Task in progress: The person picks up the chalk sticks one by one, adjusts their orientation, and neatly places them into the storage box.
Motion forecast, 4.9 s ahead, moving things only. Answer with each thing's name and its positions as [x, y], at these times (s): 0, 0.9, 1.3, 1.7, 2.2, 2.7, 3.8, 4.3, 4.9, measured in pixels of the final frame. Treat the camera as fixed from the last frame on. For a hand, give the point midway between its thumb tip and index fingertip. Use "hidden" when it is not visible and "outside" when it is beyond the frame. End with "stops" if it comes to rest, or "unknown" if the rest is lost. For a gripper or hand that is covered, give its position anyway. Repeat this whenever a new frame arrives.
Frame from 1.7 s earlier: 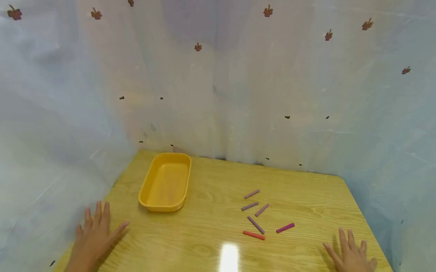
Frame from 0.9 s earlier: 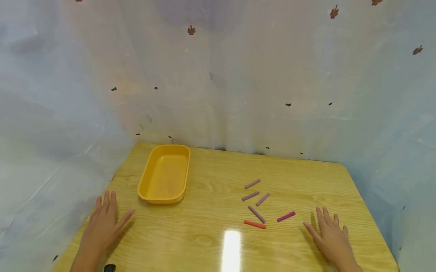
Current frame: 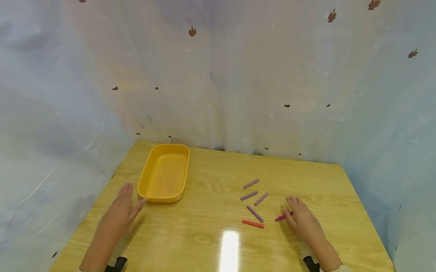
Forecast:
yellow plastic storage box: [164, 173] [164, 173] [164, 173] [164, 173] [164, 173] [167, 172] [173, 176] [176, 178] [180, 181]
left hand: [133, 193] [158, 190] [156, 186] [155, 182] [154, 182] [153, 182] [151, 178] [153, 177] [156, 176]
right hand: [283, 206] [246, 192] [223, 188] [198, 189] [186, 187] [184, 185] [183, 194] [181, 201] [177, 207]

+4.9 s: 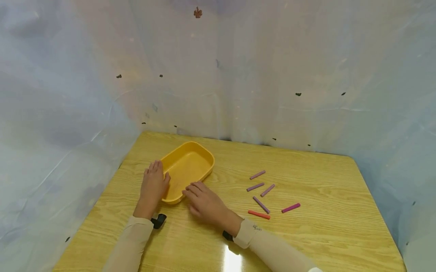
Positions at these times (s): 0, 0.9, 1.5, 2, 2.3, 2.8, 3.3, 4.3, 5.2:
yellow plastic storage box: [185, 172] [190, 177] [191, 177] [192, 178] [193, 179] [196, 181] [199, 184] [208, 186] [210, 188]
left hand: [161, 167] [167, 168] stops
right hand: [183, 199] [181, 207] [197, 196] [206, 192] [207, 195] [207, 202] [208, 208] [210, 217] [212, 220]

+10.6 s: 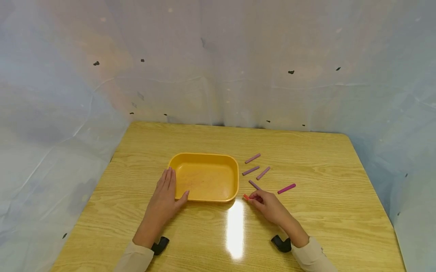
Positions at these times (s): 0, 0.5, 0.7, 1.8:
red-orange chalk stick: [249, 199] [252, 201] [252, 200] [254, 192]
right hand: [246, 202] [247, 198] [247, 196] [250, 187]

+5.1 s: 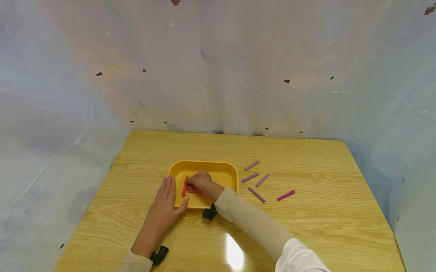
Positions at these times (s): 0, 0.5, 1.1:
red-orange chalk stick: [185, 186] [185, 186] [177, 185]

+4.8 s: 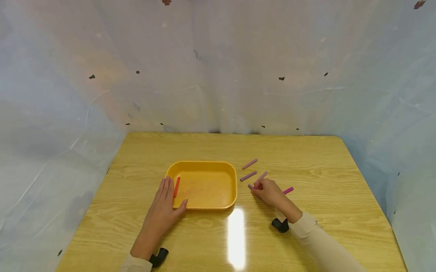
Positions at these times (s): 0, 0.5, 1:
purple chalk stick: [253, 190] [255, 189] [251, 179]
right hand: [251, 192] [251, 188] [248, 176]

